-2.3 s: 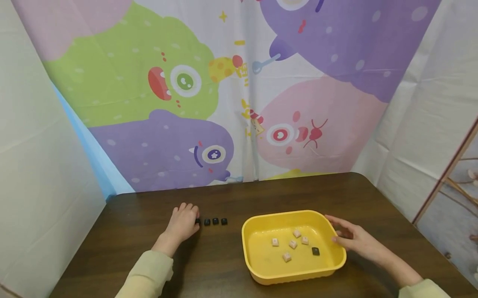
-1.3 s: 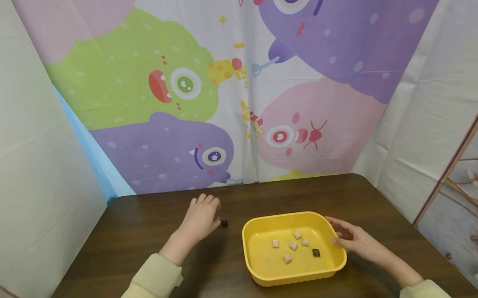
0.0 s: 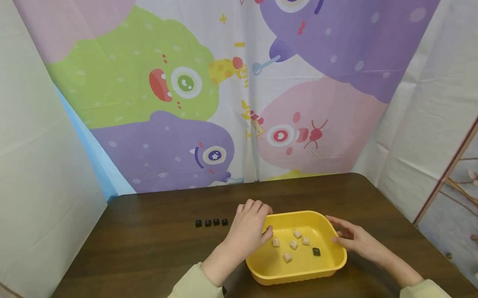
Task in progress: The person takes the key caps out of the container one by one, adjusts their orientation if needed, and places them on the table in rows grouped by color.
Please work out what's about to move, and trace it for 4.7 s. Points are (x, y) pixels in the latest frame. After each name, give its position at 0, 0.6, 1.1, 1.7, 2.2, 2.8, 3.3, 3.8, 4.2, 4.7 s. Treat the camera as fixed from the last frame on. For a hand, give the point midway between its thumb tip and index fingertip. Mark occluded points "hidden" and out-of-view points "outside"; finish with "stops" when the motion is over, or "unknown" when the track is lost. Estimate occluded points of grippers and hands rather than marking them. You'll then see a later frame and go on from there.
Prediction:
black key cap: (317, 252) (317, 252) (317, 252) (317, 252) (317, 252) (317, 256) (319, 260) (318, 258) (314, 246) (310, 236)
left hand: (266, 216) (288, 223) (305, 230) (312, 238) (312, 245) (311, 253) (312, 256) (309, 253) (306, 240) (303, 234)

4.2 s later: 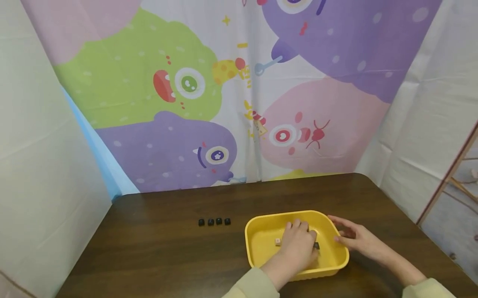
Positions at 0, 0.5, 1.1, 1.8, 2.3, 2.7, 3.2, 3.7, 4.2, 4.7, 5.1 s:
black key cap: (316, 246) (312, 236) (303, 226) (279, 217) (258, 210) (239, 206) (220, 209) (205, 210) (196, 214) (193, 220) (192, 222)
left hand: (308, 240) (305, 233) (297, 223) (274, 214) (253, 208) (235, 205) (217, 208) (203, 209) (194, 212) (192, 218) (192, 220)

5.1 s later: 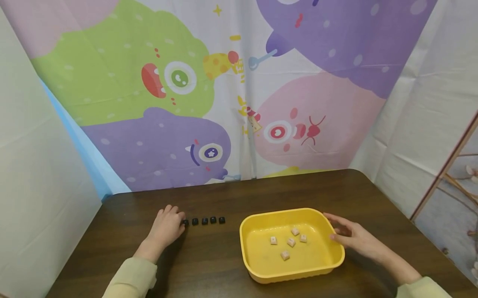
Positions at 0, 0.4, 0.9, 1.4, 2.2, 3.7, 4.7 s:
left hand: (185, 219) (185, 218) (190, 214) (198, 210) (223, 211) (276, 234) (284, 247)

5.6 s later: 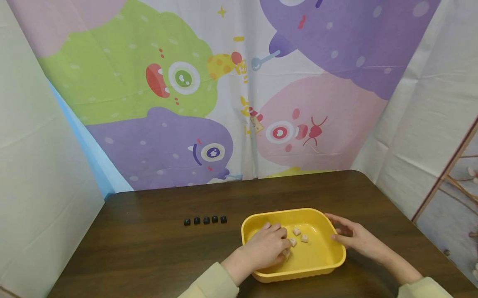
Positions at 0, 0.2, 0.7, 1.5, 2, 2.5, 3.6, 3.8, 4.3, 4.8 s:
beige key cap: (288, 254) (286, 251) (281, 241) (250, 222) (235, 219) (227, 221) (225, 227) (225, 229) (225, 230) hidden
left hand: (284, 246) (282, 243) (277, 236) (247, 220) (232, 216) (225, 219) (223, 224) (222, 226) (223, 226) (226, 219)

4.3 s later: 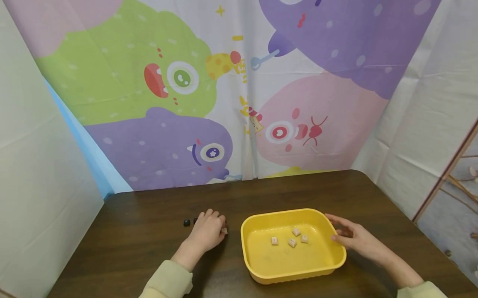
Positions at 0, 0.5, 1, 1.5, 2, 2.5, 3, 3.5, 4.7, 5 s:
left hand: (222, 226) (226, 220) (239, 218) (254, 222) (264, 228) (270, 233) (272, 233) (271, 234) (273, 231) (271, 229)

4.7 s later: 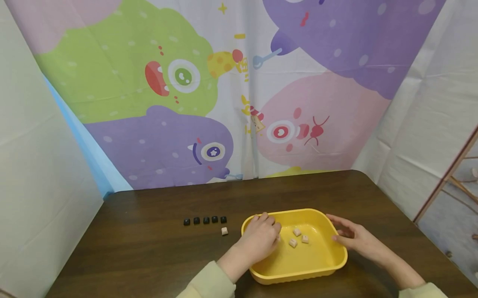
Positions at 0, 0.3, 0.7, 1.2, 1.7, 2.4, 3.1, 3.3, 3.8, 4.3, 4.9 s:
beige key cap: (278, 238) (276, 236) (270, 232) (261, 229) (250, 226) (232, 222) (216, 223) (215, 224) (215, 229) stops
left hand: (274, 231) (272, 229) (265, 228) (256, 224) (246, 222) (228, 220) (213, 220) (212, 222) stops

